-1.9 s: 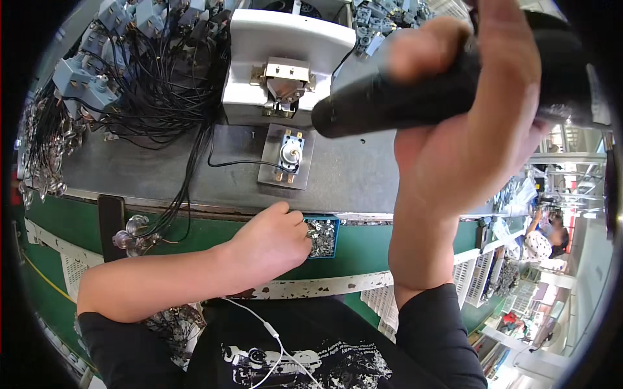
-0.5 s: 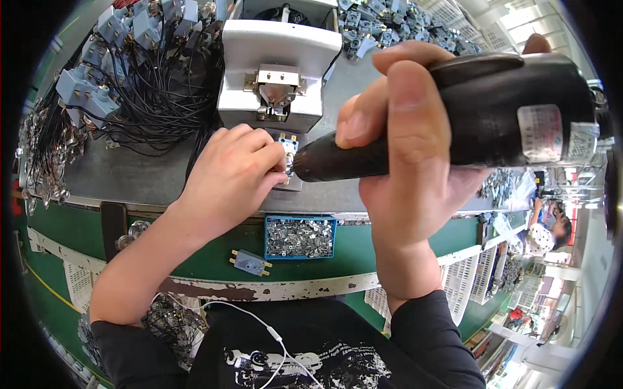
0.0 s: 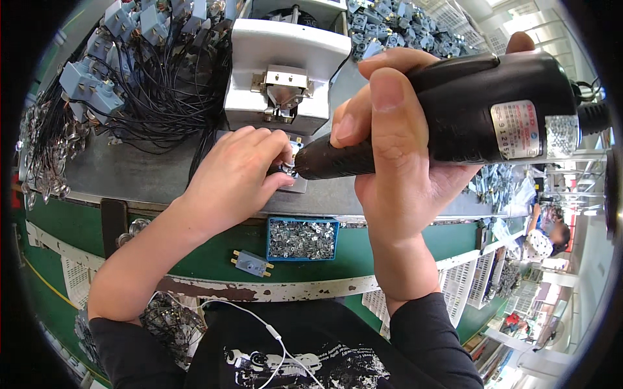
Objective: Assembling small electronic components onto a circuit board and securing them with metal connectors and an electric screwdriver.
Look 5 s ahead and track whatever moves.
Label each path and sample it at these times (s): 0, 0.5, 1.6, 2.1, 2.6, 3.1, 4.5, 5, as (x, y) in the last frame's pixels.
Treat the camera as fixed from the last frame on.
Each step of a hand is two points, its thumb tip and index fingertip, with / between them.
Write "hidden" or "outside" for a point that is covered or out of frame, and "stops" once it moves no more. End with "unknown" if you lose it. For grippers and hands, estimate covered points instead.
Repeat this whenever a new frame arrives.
black electric screwdriver: (450, 117) (400, 82) (442, 63) stops
blue-grey switch housing: (292, 158) (292, 158) (159, 14) (107, 44) (130, 36) (130, 36) hidden hidden
heap of blue-grey switch housings: (409, 27) (409, 27) (409, 27) (409, 27) (511, 112) (440, 76) (451, 123) (427, 139)
left hand: (285, 178)/(280, 157) (287, 179)/(292, 147) (119, 35)/outside (86, 94)/(91, 52) (100, 91)/(102, 50) (105, 109)/(106, 61) unknown
right hand: (355, 89)/(405, 66) (318, 80)/(321, 63) (383, 141)/(488, 108) (483, 131)/(491, 133) (442, 130)/(452, 111) (467, 77)/(476, 71) (459, 131)/(463, 128) (443, 137)/(445, 126)

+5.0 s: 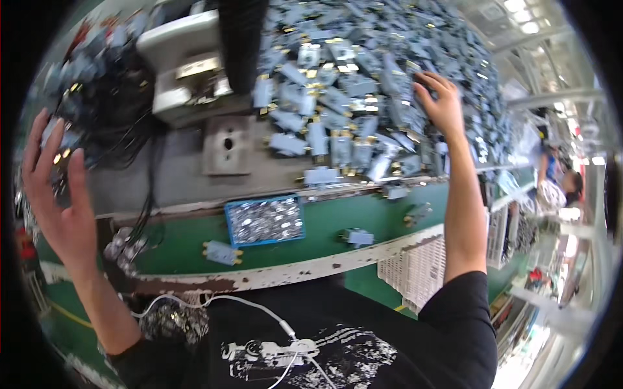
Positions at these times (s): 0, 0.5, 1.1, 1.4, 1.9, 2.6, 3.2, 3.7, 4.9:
blue-grey switch housing: hidden hidden (424, 95) (436, 92) (336, 128) (245, 138) (233, 154) (220, 145) (221, 140)
metal disc with black wire: hidden hidden hidden hidden hidden (121, 266) (251, 235) (260, 235) (261, 152)
left hand: (64, 156)/(57, 125) (151, 241)/(141, 234) (125, 230)/(128, 216) (127, 228)/(129, 213) (147, 221)/(143, 212) (146, 242)/(161, 230) (198, 228)/(207, 217) (201, 228)/(214, 214) (206, 194)/(216, 177)
right hand: (418, 87)/(420, 75) (420, 102)/(426, 76) (430, 97)/(429, 83) (434, 83)/(439, 72) (358, 132)/(350, 99) (253, 172)/(246, 101) (248, 166)/(221, 134) (236, 163)/(218, 137) (261, 162)/(250, 140)

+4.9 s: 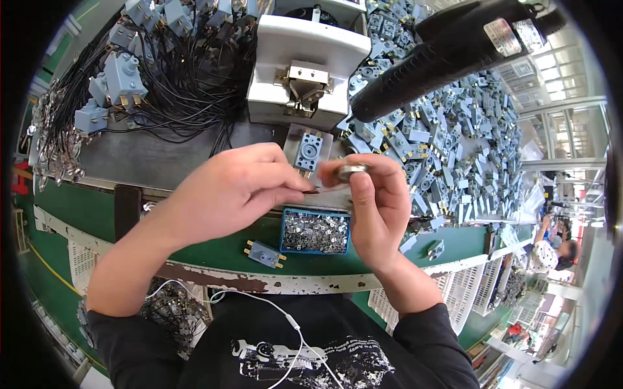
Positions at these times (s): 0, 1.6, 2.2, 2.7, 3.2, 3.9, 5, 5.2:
black electric screwdriver: (453, 53) (453, 53) (433, 53) (446, 26) outside (424, 43) (476, 6) (459, 36)
metal disc with black wire: (352, 171) (305, 159) (307, 150) stops
left hand: (283, 194)/(301, 181) (275, 190)/(289, 162) (291, 165)/(294, 153) (297, 164)/(294, 155) (297, 168)/(298, 154) (296, 165)/(291, 153) stops
right hand: (350, 179)/(346, 159) (331, 181)/(331, 131) (414, 17)/(435, 6) outside outside (354, 29)/outside unknown

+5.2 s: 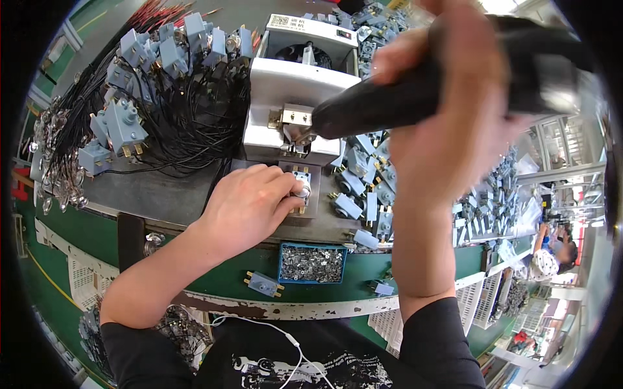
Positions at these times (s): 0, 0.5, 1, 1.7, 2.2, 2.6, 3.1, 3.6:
black electric screwdriver: (453, 83) (388, 49) (413, 90) (408, 98) (396, 91) (379, 95) (449, 158) (384, 52)
left hand: (295, 203)/(290, 194) (297, 205)/(293, 191) (294, 205)/(291, 190) (295, 205)/(290, 193) (292, 204)/(288, 192) (292, 203)/(287, 191) (297, 276)/(298, 275) (306, 281)/(311, 276)
right hand: outside (285, 39)/outside (350, 78)/(367, 59) (337, 87)/(350, 80) (313, 103)/(327, 90) (301, 136)/(313, 61) (343, 68)/(414, 37) (320, 16)/(394, 2)

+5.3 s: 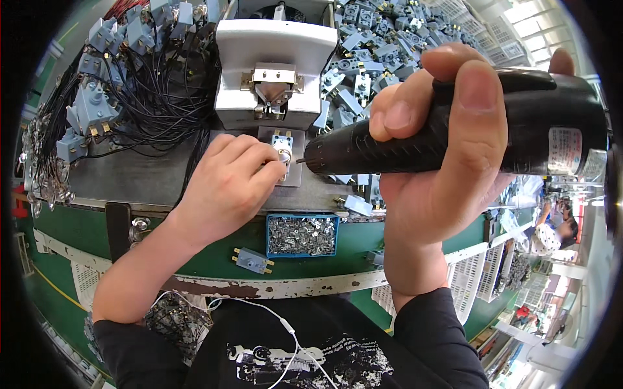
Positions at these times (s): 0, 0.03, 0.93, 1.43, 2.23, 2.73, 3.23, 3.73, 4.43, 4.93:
black electric screwdriver: (462, 126) (462, 127) (401, 77) (406, 91) (432, 25) stops
blue-grey switch housing: (282, 154) (282, 154) (282, 154) (282, 154) (126, 37) (126, 32) (127, 27) stops
blue-grey switch housing: hidden hidden hidden hidden (355, 171) (343, 165) (302, 159) (283, 155) stops
metal disc with black wire: hidden hidden hidden hidden hidden hidden hidden (242, 295) (293, 229) (337, 171)
left hand: (273, 177)/(277, 172) (272, 177)/(276, 173) (274, 175)/(275, 150) (280, 177)/(282, 149) (116, 47)/(117, 21) (173, 226)/(158, 213) (161, 227)/(160, 222) (239, 255)/(251, 246) (250, 208)/(251, 197) (261, 209)/(264, 190)
right hand: (454, 61)/(513, 35) (459, 59)/(514, 36) (326, 49)/(373, 1) (258, 106)/(299, 56) (347, 171)/(349, 149) (338, 182)/(344, 136) (294, 195)/(299, 132) (284, 175)/(290, 131) (309, 236)/(298, 199) (330, 179)/(331, 151)

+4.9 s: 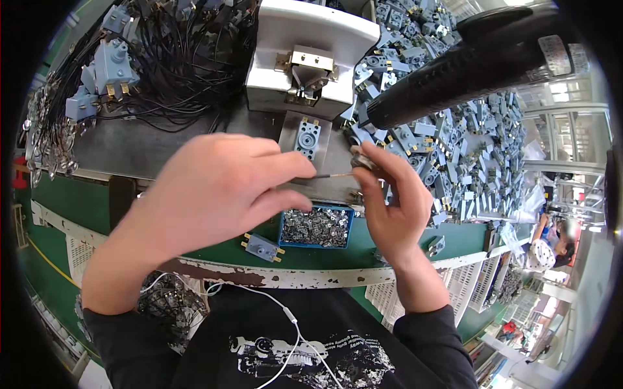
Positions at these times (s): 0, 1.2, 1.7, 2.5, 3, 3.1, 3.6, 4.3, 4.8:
black electric screwdriver: (477, 63) (477, 63) (477, 63) (477, 63) (482, 72) (483, 72) (430, 2) outside (426, 1)
metal disc with black wire: (364, 162) (307, 206) (313, 198) (310, 129) (304, 151) (304, 150) (306, 149) stops
left hand: (284, 194)/(289, 175) (279, 235)/(292, 220) (276, 227)/(290, 206) (297, 148)/(299, 126) (287, 164)/(297, 144) (289, 163)/(295, 144) (302, 162)/(298, 143) (302, 167)/(299, 147) (301, 167)/(299, 145)
right hand: (356, 170)/(359, 142) (304, 220)/(293, 207) (313, 218)/(298, 198) (437, 154)/(453, 120) (439, 11)/(470, 2) (439, 23)/outside outside unknown

